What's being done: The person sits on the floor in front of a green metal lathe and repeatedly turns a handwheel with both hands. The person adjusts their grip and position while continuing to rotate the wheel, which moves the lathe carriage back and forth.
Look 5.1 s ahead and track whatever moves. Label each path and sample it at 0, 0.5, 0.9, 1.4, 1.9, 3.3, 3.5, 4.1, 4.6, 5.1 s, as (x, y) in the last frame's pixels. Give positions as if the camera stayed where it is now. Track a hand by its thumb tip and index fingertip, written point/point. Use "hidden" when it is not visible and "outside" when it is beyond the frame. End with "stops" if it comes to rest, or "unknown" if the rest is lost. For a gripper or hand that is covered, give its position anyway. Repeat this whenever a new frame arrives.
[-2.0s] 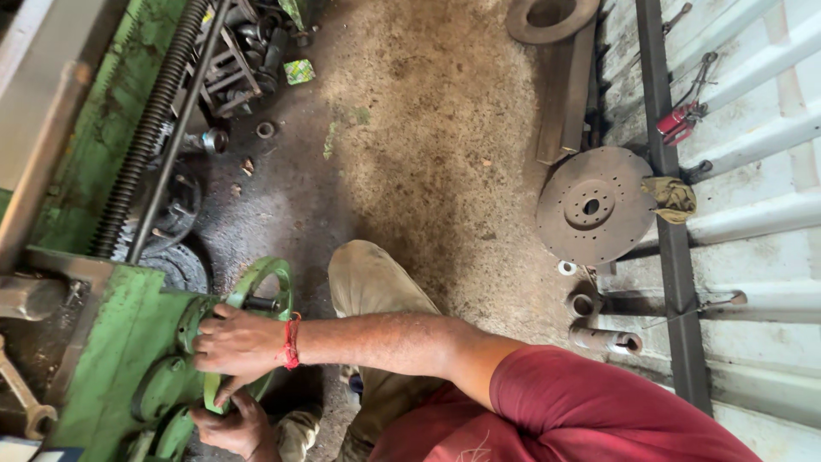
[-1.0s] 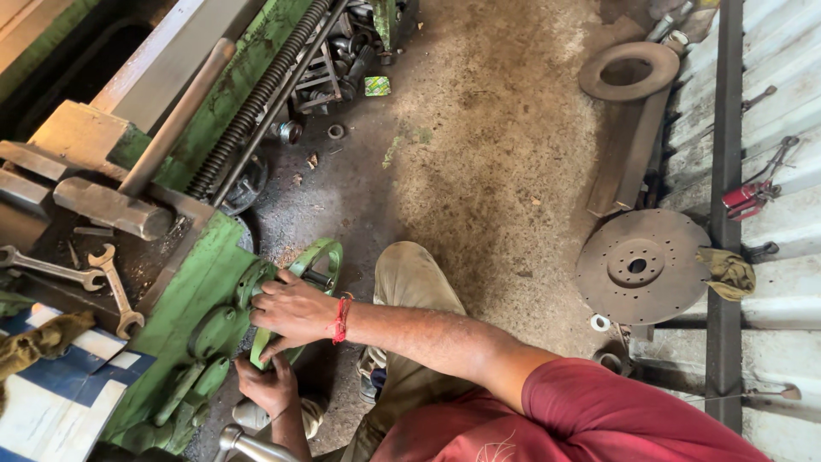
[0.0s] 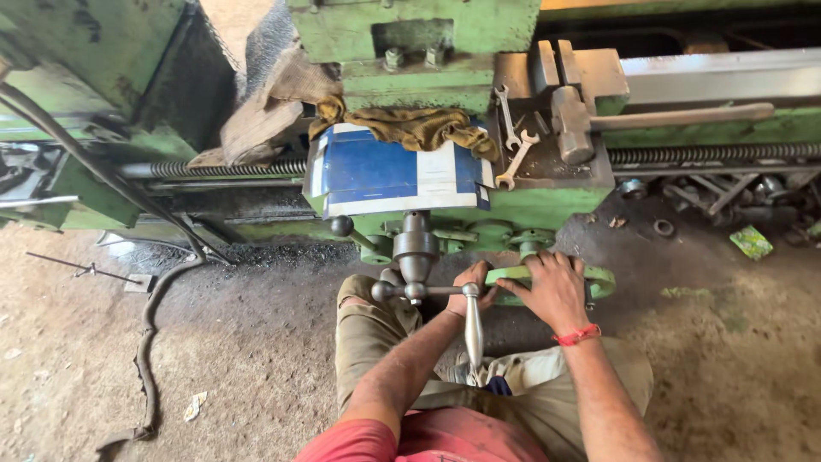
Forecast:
right hand: (499, 284)/(529, 263) (497, 283)/(525, 265) (492, 287)/(521, 266) (486, 289)/(515, 268) (485, 289)/(512, 268) (486, 291)/(512, 268) (486, 290)/(512, 269) (487, 286)/(513, 268) (490, 288)/(507, 267) (481, 289)/(502, 267)

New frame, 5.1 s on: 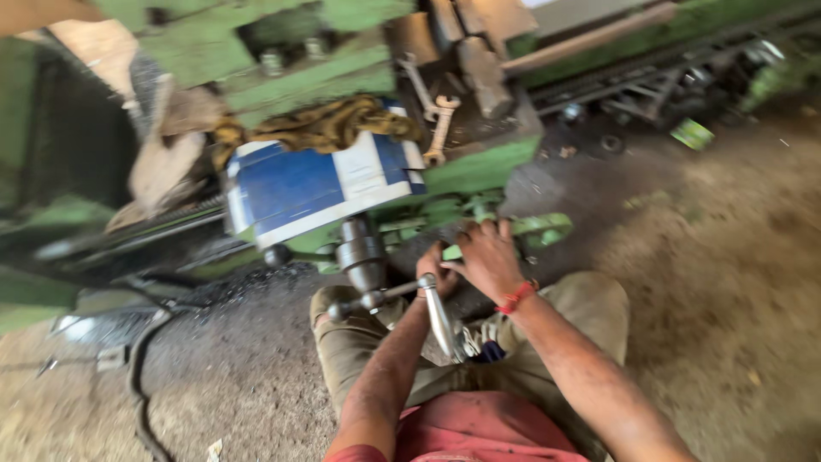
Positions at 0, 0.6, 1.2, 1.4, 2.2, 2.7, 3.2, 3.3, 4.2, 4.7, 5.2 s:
right hand: (448, 266)/(462, 237) (443, 270)/(460, 246) (452, 266)/(469, 233) (473, 260)/(495, 217) (466, 263)/(489, 221) (460, 260)/(489, 219) (455, 260)/(486, 222) stops

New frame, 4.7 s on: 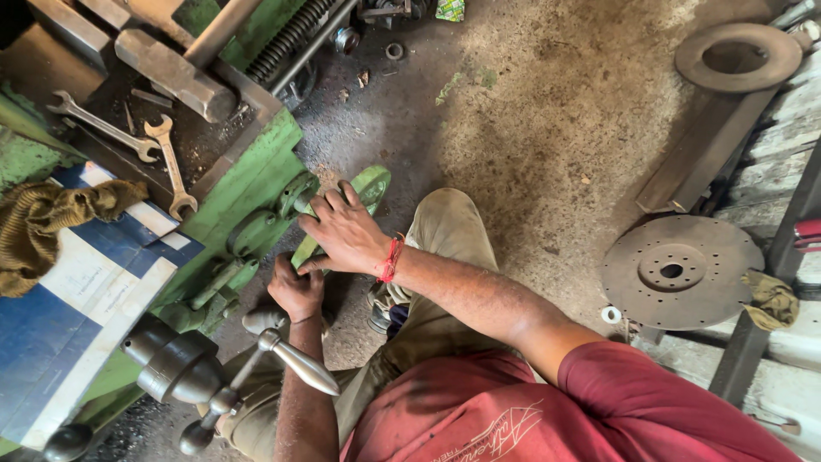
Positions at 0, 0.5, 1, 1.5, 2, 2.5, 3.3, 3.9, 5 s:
left hand: (312, 263)/(296, 257) (311, 264)/(296, 260) (310, 264)/(296, 262) (317, 268)/(295, 258) (326, 260)/(302, 247) (322, 247)/(300, 241) (320, 251)/(298, 242) (320, 259)/(303, 254) (319, 249)/(300, 247)

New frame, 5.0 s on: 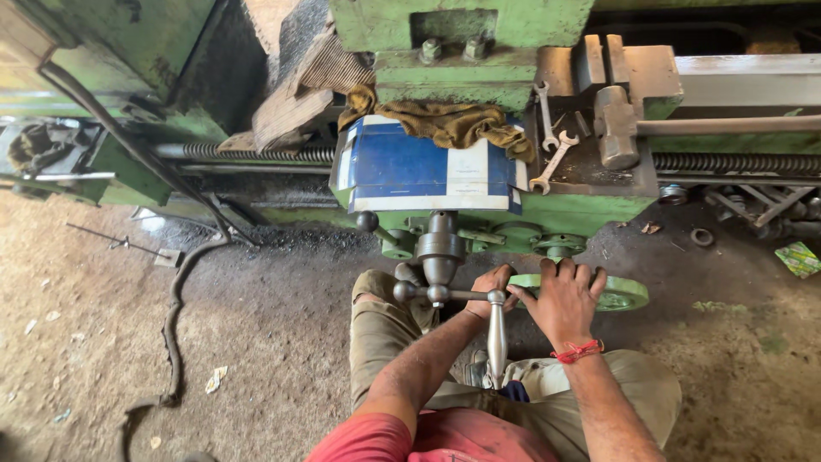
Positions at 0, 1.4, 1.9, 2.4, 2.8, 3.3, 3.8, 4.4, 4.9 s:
left hand: (524, 288)/(515, 273) (541, 326)/(531, 272) (538, 331)/(522, 270) (538, 333)/(525, 265) (538, 330)/(525, 265) (536, 332)/(527, 266) (524, 312)/(525, 267) (519, 317)/(524, 269) (526, 299)/(523, 271)
right hand: (512, 288)/(548, 262) (545, 296)/(577, 269) (533, 303)/(569, 269) (539, 322)/(563, 271) (542, 320)/(561, 272) (541, 321)/(560, 272) (539, 322)/(560, 271) (536, 302)/(559, 272) (535, 301)/(558, 273)

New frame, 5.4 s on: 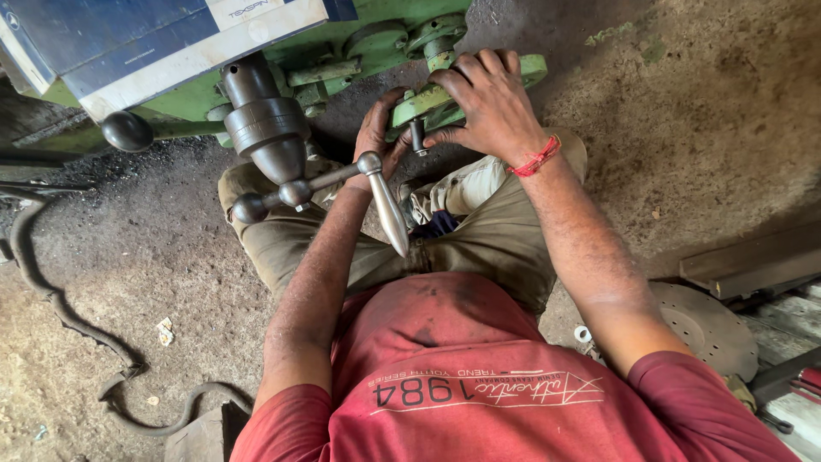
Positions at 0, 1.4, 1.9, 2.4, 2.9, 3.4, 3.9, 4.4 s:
left hand: (422, 131)/(404, 93) (420, 141)/(401, 99) (417, 141)/(398, 99) (413, 139)/(397, 97) (426, 137)/(402, 70) (428, 115)/(416, 85) (434, 105)/(425, 87) (427, 109)/(415, 87)
right hand: (428, 153)/(437, 77) (431, 142)/(431, 79) (429, 142)/(428, 83) (425, 142)/(424, 86) (437, 127)/(419, 69) (440, 124)/(413, 53) (467, 91)/(488, 52) (453, 99)/(479, 62)

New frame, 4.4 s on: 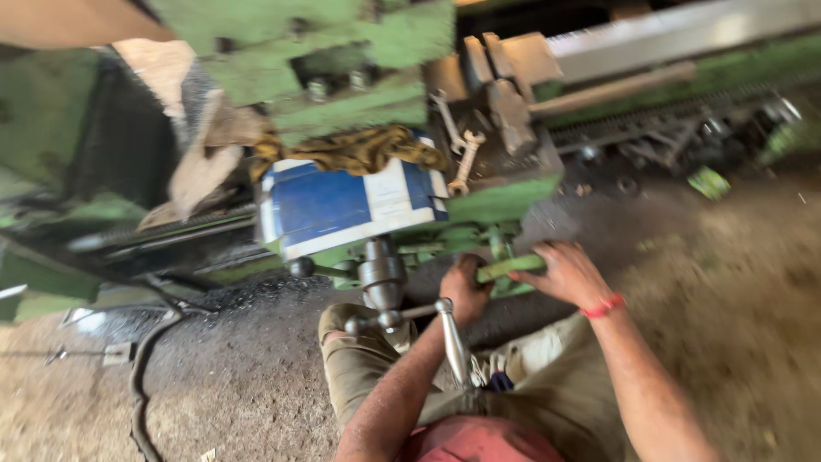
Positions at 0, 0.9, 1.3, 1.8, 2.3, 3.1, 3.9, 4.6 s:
left hand: (492, 282)/(483, 265) (483, 286)/(474, 269) (483, 287)/(473, 268) (485, 288)/(474, 269) (481, 291)/(461, 257) (441, 272)/(431, 248) (431, 244)/(441, 238) (474, 277)/(467, 262)
right hand: (512, 276)/(533, 253) (489, 290)/(516, 262) (491, 289)/(514, 257) (492, 289)/(516, 257) (492, 288)/(518, 261) (489, 290)/(517, 265) (486, 291)/(514, 265) (485, 291)/(508, 261)

